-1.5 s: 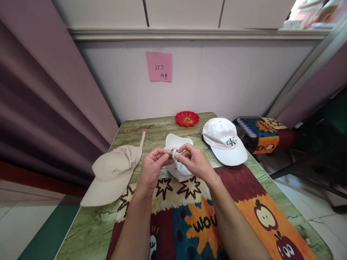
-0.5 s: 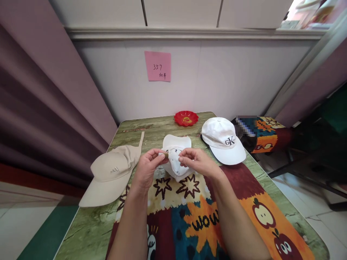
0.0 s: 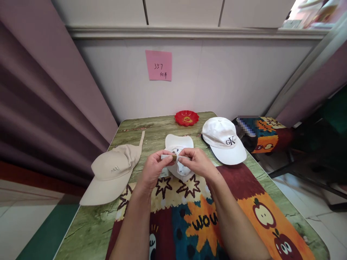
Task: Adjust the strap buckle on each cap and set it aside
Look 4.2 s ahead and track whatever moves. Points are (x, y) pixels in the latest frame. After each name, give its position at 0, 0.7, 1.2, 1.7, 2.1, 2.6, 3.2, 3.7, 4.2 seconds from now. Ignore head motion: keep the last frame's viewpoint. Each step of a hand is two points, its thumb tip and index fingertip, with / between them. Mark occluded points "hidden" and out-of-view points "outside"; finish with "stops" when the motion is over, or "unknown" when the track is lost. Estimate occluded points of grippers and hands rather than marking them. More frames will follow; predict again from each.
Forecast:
white cap with navy pony logo: (179, 157) (179, 157) (179, 157) (180, 157) (179, 158) (179, 159) (174, 171) (181, 165) (173, 155)
left hand: (175, 157)/(174, 156) (172, 159)/(170, 165) (174, 166)/(175, 161) (173, 171)/(171, 167) (173, 168)/(170, 167) (157, 165)/(166, 154) (146, 146)/(156, 141) (152, 149)/(176, 140) (151, 148)/(168, 137)
right hand: (179, 158)/(180, 163) (181, 159)/(182, 163) (180, 162)/(180, 163) (181, 163)/(181, 164) (182, 160)/(182, 162) (202, 161)/(190, 149) (206, 137)/(190, 139) (212, 134)/(194, 131) (200, 165)/(192, 160)

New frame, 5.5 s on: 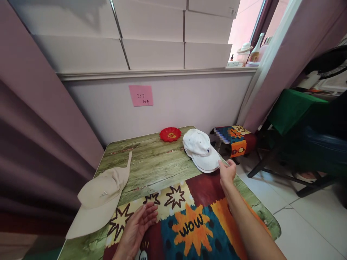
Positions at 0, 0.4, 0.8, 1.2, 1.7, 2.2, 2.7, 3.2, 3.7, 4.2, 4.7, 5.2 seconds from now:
beige baseball cap: (101, 197) (101, 197) (101, 197) (104, 198) (140, 190) (166, 189) (165, 193) (158, 203) (156, 206) (160, 208) (159, 204) (157, 204)
left hand: (148, 206)/(153, 204) (136, 206)/(140, 206) (90, 185)/(73, 189) (105, 186)/(87, 189) (134, 182)/(120, 173) (128, 181)/(142, 180) (143, 186)/(148, 181) (150, 191)/(149, 193) (149, 188)/(147, 190) (156, 189)/(156, 184) (151, 189)/(147, 185) (150, 190)/(148, 183)
right hand: (219, 160)/(229, 159) (204, 160)/(216, 152) (198, 172)/(200, 164) (188, 183)/(189, 176) (165, 177)/(156, 183) (177, 184)/(172, 177) (180, 185)/(175, 172) (182, 175)/(180, 179) (154, 189)/(158, 189) (156, 185)/(160, 188) (165, 169)/(167, 176) (159, 182)/(161, 190)

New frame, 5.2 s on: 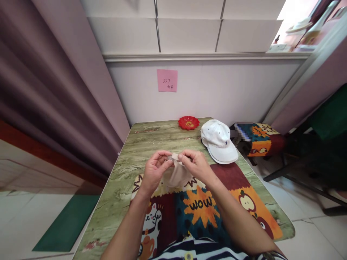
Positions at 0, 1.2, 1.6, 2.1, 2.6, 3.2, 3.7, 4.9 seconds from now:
left hand: (172, 161)/(170, 156) (177, 162)/(175, 159) (178, 163)/(174, 158) (178, 163)/(174, 158) (178, 165)/(176, 160) (178, 165)/(175, 161) (178, 166)/(177, 162) (177, 167)/(176, 163)

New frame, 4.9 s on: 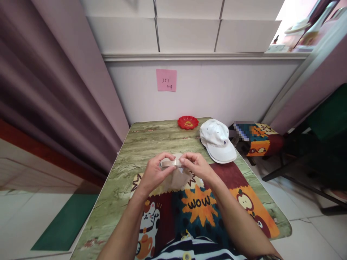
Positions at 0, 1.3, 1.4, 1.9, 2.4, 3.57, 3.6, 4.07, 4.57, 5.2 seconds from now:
beige baseball cap: (176, 175) (173, 176) (173, 176) (174, 176) (174, 179) (175, 183) (175, 183) (177, 186) stops
left hand: (175, 166)/(174, 162) (174, 171)/(171, 164) (174, 171)/(171, 164) (175, 171)/(171, 164) (175, 172)/(173, 168) (176, 175)/(173, 178) (176, 174)/(173, 178) (176, 178)/(172, 179) (169, 181)/(168, 182) (153, 163)/(158, 166)
right hand: (181, 159)/(180, 165) (176, 164)/(178, 170) (177, 165)/(178, 170) (176, 165)/(178, 170) (175, 168)/(177, 173) (174, 174)/(179, 179) (174, 174)/(180, 180) (187, 177)/(188, 179) (199, 173)/(191, 170) (199, 180)/(197, 182)

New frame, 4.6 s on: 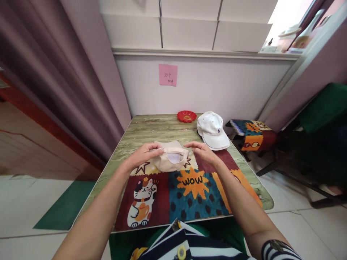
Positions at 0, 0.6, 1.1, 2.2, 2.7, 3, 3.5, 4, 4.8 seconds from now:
beige baseball cap: (171, 157) (169, 154) (173, 161) (176, 165) (178, 173) (181, 176) (180, 177) (183, 174) (183, 156)
left hand: (164, 151)/(163, 154) (151, 133)/(155, 138) (153, 144)/(167, 138) (146, 149)/(161, 144) (149, 153)/(166, 148) (156, 153)/(169, 146) (153, 151)/(167, 143) (161, 150)/(172, 145) (164, 172)/(168, 166)
right hand: (192, 150)/(184, 147) (190, 148)/(188, 152) (194, 140)/(182, 139) (195, 149)/(186, 146) (199, 154)/(190, 151) (206, 159)/(201, 160) (204, 154)/(192, 152) (201, 152)/(192, 149) (197, 145)/(190, 142)

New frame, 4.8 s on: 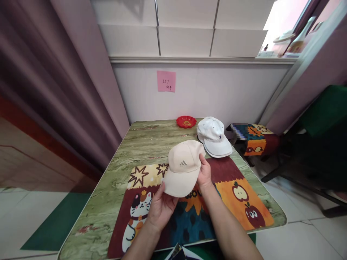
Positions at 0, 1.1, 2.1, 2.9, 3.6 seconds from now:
beige baseball cap: (184, 167) (172, 146) (213, 128) (214, 133) (211, 131)
left hand: (164, 185)/(168, 178) (163, 167)/(162, 156) (187, 170)/(187, 171) stops
right hand: (199, 154)/(191, 151) (199, 146)/(184, 148) (224, 137)/(226, 140) (224, 146)/(227, 149) (205, 143)/(226, 133)

